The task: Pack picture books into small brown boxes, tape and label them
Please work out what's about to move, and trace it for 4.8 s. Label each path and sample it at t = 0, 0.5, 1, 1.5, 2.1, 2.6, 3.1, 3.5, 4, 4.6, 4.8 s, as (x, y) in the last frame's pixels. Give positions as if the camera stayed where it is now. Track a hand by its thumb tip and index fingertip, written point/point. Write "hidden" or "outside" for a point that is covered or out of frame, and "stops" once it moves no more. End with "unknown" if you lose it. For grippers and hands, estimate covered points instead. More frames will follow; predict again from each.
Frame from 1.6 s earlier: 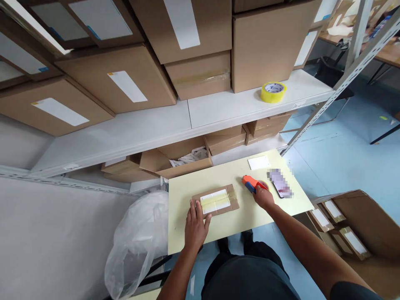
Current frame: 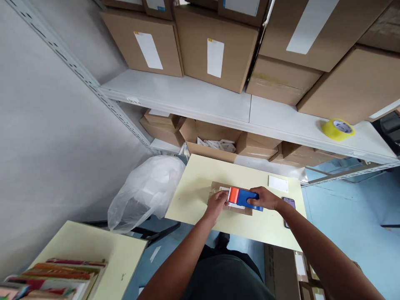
orange and blue tape dispenser: (244, 198) (244, 199) (231, 196) (226, 196) (227, 195) (226, 195) (256, 200) (262, 203) (274, 208) (261, 211) (265, 197)
left hand: (229, 192)/(231, 194) (225, 190)/(229, 195) (208, 190)/(211, 191) (205, 190)/(210, 192) (210, 197)/(209, 187) (221, 210)/(217, 180) (218, 208)/(218, 182) (223, 211)/(226, 183) (228, 211)/(238, 192) (226, 210)/(238, 196) (226, 210)/(238, 196)
right hand: (250, 202)/(252, 202) (249, 203)/(250, 203) (234, 199)/(240, 199) (227, 198)/(234, 198) (226, 196)/(234, 197) (223, 197)/(233, 197) (253, 202)/(261, 203) (260, 205)/(268, 206) (271, 210)/(277, 211) (257, 206)/(261, 207) (263, 203)/(263, 202)

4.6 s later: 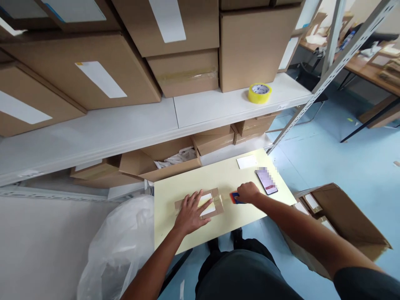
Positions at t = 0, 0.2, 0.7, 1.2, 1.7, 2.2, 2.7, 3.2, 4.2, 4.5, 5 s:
orange and blue tape dispenser: (238, 197) (238, 182) (245, 183) (245, 183) (245, 183) (245, 183) (243, 189) (248, 200) (252, 221) (247, 227) (243, 229)
left hand: (208, 216)/(212, 198) (208, 216)/(212, 198) (208, 215)/(211, 198) (209, 214)/(211, 197) (207, 211)/(206, 193) (191, 217)/(188, 194) (183, 212)/(183, 210) (192, 212)/(183, 206) (235, 222)/(232, 224) (229, 216)/(226, 222) (226, 210)/(224, 218)
right hand: (233, 195)/(238, 193) (238, 189)/(239, 187) (235, 195)/(234, 185) (215, 206)/(220, 192) (214, 209)/(219, 194) (240, 195)/(240, 184) (249, 198)/(243, 196) (253, 208)/(247, 204) (256, 234)/(247, 225) (252, 242)/(247, 233) (242, 246)/(244, 239)

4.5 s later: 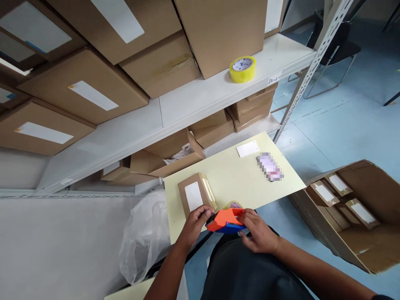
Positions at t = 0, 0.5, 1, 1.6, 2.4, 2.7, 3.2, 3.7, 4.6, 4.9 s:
small brown cardboard box: (196, 195) (196, 195) (196, 195) (198, 198) (197, 201) (197, 203) (198, 205) (196, 198) (191, 197) (191, 195)
orange and blue tape dispenser: (226, 220) (228, 221) (229, 203) (218, 183) (218, 187) (227, 200) (231, 227) (235, 219) (231, 219) (236, 218)
left hand: (212, 209)/(214, 214) (214, 203)/(216, 209) (207, 179)/(208, 183) (203, 172)/(202, 172) (199, 173)/(202, 176) (199, 173)/(201, 177) (197, 174)/(200, 178) (215, 213)/(220, 198) (197, 178)/(195, 175) (210, 200)/(214, 188)
right hand: (241, 233)/(235, 224) (234, 236)/(238, 229) (234, 214)/(238, 210) (220, 179)/(222, 187) (220, 180)/(219, 187) (229, 191)/(227, 199) (233, 215)/(230, 224) (237, 206)/(232, 213) (233, 208)/(229, 215) (238, 207)/(233, 213)

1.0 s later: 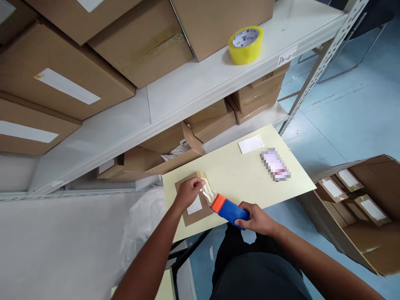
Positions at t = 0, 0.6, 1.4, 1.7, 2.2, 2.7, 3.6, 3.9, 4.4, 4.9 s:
small brown cardboard box: (195, 199) (197, 197) (196, 202) (196, 203) (197, 205) (195, 199) (189, 198) (188, 196) (203, 192) (202, 193)
orange and blue tape dispenser: (229, 210) (218, 183) (218, 187) (227, 202) (231, 230) (236, 222) (231, 221) (237, 220) (233, 193) (241, 222)
left hand: (205, 182)/(206, 185) (202, 170)/(201, 169) (198, 172)/(201, 174) (197, 171)/(200, 175) (195, 173)/(199, 176) (215, 216)/(220, 200) (195, 177)/(193, 173) (209, 202)/(214, 188) (208, 168)/(209, 168) (200, 167)/(201, 166)
right hand: (235, 221)/(239, 216) (220, 178)/(222, 187) (220, 179)/(220, 186) (230, 191)/(228, 199) (234, 217)/(231, 226) (238, 207)/(233, 215) (234, 209)/(229, 216) (240, 208)/(234, 214) (238, 184)/(233, 190) (244, 208)/(239, 217)

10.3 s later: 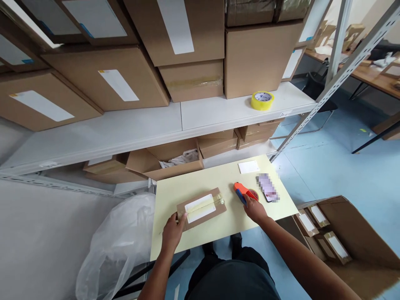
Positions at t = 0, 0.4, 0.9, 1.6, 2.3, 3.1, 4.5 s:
orange and blue tape dispenser: (245, 194) (246, 194) (245, 194) (236, 170) (230, 105) (221, 105) (221, 105)
white adhesive label: (249, 167) (249, 167) (249, 167) (249, 167) (249, 167) (249, 167) (241, 169)
left hand: (185, 213)/(183, 214) (187, 211)/(186, 210) (184, 209)/(180, 206) (199, 212)/(193, 201) (198, 213)/(193, 201) (198, 213)/(193, 200) (241, 180)/(242, 176)
right hand: (247, 205)/(243, 194) (250, 202)/(244, 193) (250, 203)/(244, 193) (245, 179)/(242, 171) (236, 109)/(230, 105) (263, 103)/(261, 96) (247, 173)/(244, 168)

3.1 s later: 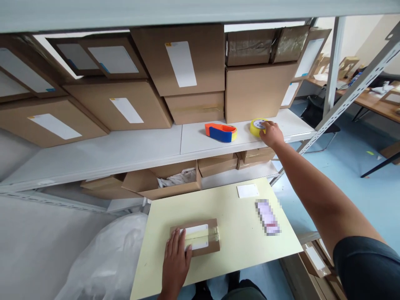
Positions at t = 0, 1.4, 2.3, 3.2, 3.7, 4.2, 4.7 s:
white adhesive label: (248, 191) (240, 193) (246, 193) (235, 192) (227, 198) (230, 193) (227, 195)
left hand: (189, 246)/(185, 230) (239, 208)/(241, 202) (240, 195)/(239, 195) (234, 190)/(233, 195) (221, 189)/(222, 193) (224, 186)/(225, 191) (220, 193)/(221, 197)
right hand: (262, 131)/(260, 124) (247, 198)/(244, 192) (256, 192)/(252, 187) (239, 200)/(240, 190) (240, 200)/(235, 188) (240, 188)/(241, 181) (237, 186)/(241, 180)

